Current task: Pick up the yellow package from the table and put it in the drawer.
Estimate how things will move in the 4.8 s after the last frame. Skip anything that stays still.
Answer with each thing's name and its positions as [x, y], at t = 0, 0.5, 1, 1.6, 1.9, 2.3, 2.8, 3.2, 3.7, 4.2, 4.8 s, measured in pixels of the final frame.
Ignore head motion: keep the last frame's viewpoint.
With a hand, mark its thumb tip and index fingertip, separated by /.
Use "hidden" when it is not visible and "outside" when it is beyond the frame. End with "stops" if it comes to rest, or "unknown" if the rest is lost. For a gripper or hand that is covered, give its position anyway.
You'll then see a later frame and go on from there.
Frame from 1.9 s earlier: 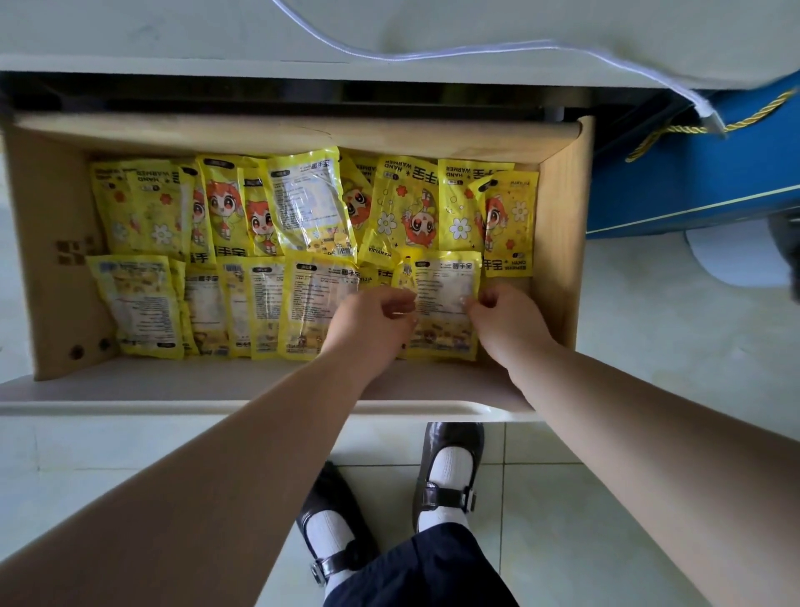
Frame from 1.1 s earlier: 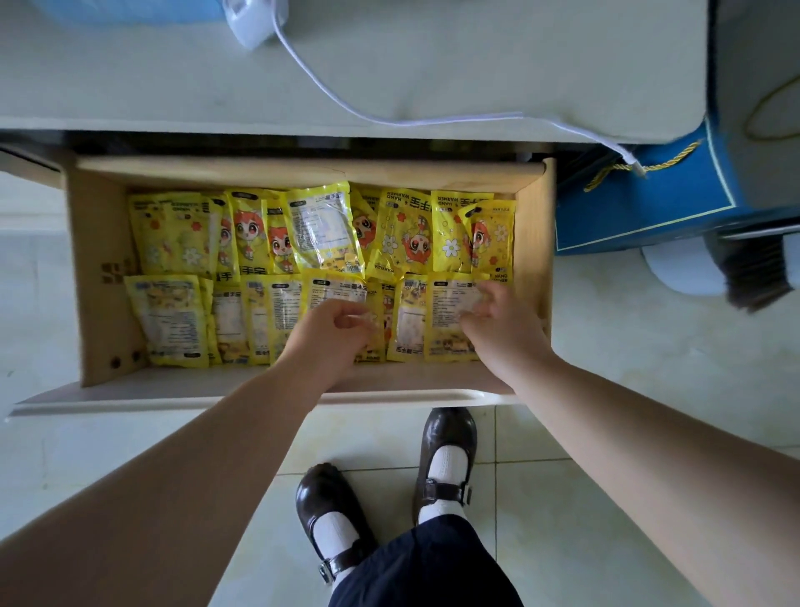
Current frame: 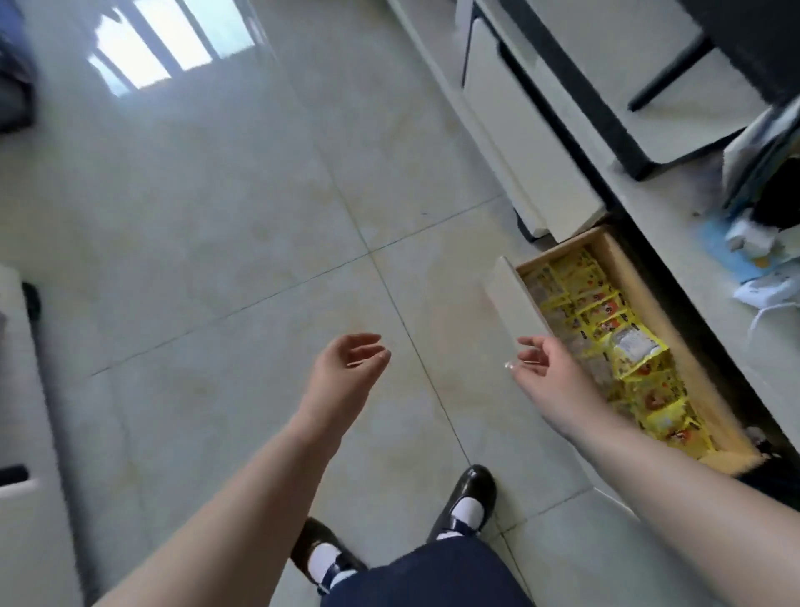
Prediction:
left hand: [387, 351]/[384, 337] outside outside outside outside outside outside outside outside outside outside
right hand: [504, 363]/[511, 340] [153, 548]/[172, 503] outside outside outside outside outside outside outside outside outside

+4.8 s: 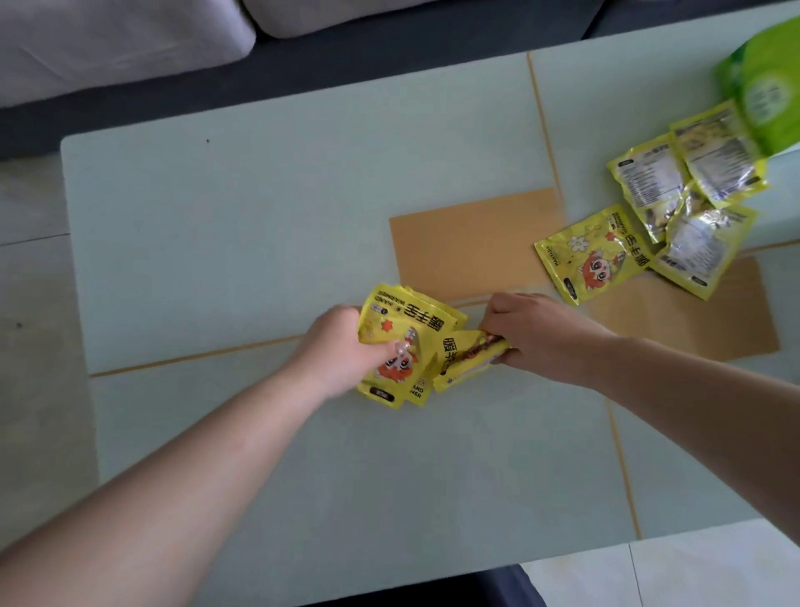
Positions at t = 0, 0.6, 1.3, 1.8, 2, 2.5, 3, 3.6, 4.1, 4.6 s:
bunch of yellow hand warmer packets: [400, 344] [420, 337] [228, 396] [259, 424] [309, 440] [560, 606] outside outside outside outside
bunch of yellow hand warmer packets: [470, 357] [504, 364] [357, 372] [400, 399] [470, 457] outside outside outside outside outside
left hand: [403, 343]/[397, 341] [422, 339]/[402, 330] [246, 385]/[223, 373] [277, 421]/[268, 394] [325, 436]/[317, 414] outside/[560, 569] outside outside outside outside
right hand: [490, 354]/[477, 333] [527, 360]/[510, 337] [370, 357]/[352, 333] [400, 425]/[406, 411] [462, 484]/[462, 463] outside outside outside outside outside

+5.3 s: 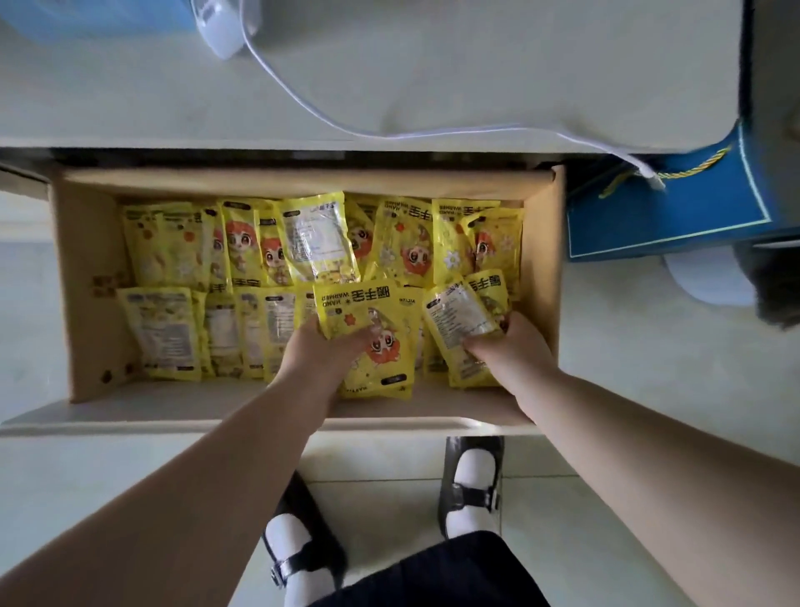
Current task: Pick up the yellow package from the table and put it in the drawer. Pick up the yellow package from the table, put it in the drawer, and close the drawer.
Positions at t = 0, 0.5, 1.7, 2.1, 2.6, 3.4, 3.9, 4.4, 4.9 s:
left hand: [389, 323]/[359, 315] [387, 324]/[362, 312] [360, 332]/[330, 331] [375, 332]/[319, 318] [335, 327]/[304, 305] outside outside outside outside
right hand: [464, 332]/[477, 316] [478, 317]/[479, 337] [456, 348]/[444, 345] [455, 371]/[457, 335] [446, 360]/[447, 333] outside/[133, 520] outside outside unknown

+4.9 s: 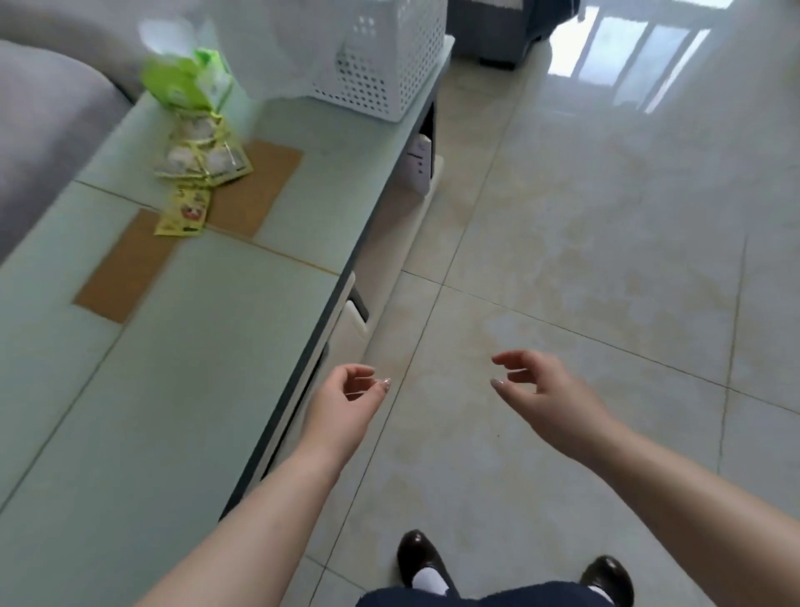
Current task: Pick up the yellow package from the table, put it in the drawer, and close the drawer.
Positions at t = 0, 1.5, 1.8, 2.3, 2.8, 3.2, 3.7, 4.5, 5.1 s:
bunch of yellow hand warmer packets: [185, 210] [185, 210] [194, 206] [188, 222] [166, 166] [181, 165] [193, 184] [338, 221] [495, 289]
bunch of yellow hand warmer packets: [225, 159] [225, 159] [227, 164] [231, 163] [188, 121] [196, 134] [247, 157] [416, 225] [575, 343]
left hand: [387, 380]/[378, 374] [185, 199]/[174, 196] [197, 203]/[165, 198] [192, 214]/[178, 220] [165, 155]/[165, 166] [170, 157]/[166, 170] [184, 170]/[165, 182] [336, 207]/[330, 205] [508, 275]/[499, 261]
right hand: [492, 375]/[489, 355] [239, 156]/[248, 149] [214, 153]/[240, 136] [211, 167]/[228, 155] [181, 122]/[194, 124] [187, 137]/[198, 132] [237, 155]/[240, 144] [401, 211]/[409, 219] [573, 325]/[574, 329]

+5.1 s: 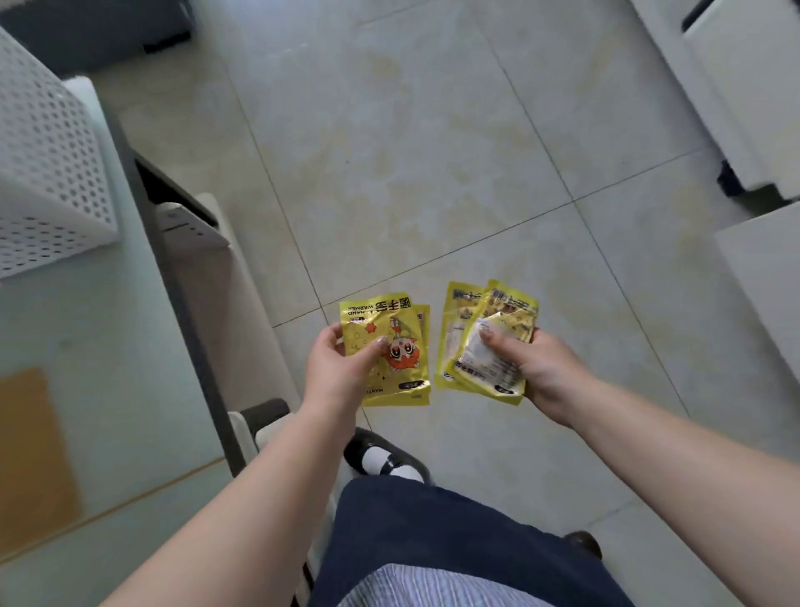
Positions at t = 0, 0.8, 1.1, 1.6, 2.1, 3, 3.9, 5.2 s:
bunch of yellow hand warmer packets: [385, 349] outside outside outside outside outside outside outside
bunch of yellow hand warmer packets: [489, 340] outside outside outside outside outside outside outside
left hand: [387, 336]/[365, 320] outside outside outside outside outside outside outside
right hand: [477, 333]/[478, 328] outside outside outside outside outside outside outside

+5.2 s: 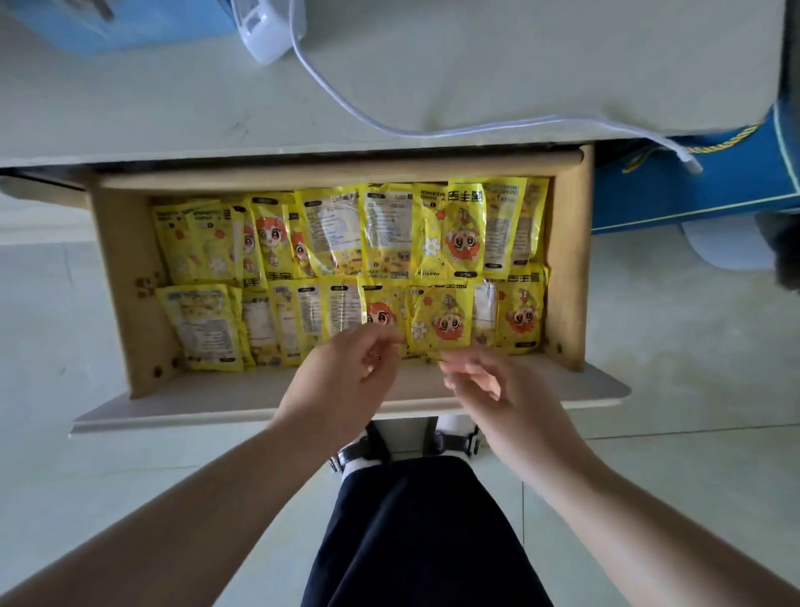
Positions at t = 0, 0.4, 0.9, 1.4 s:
wooden drawer with white front: [350, 288] [350, 288] [348, 248] [345, 206]
left hand: [393, 350]/[405, 343] [345, 388]/[361, 403] [326, 302]/[343, 320] [175, 112]/[215, 175]
right hand: [447, 373]/[433, 353] [461, 379]/[464, 398] [462, 292]/[448, 321] [461, 100]/[456, 182]

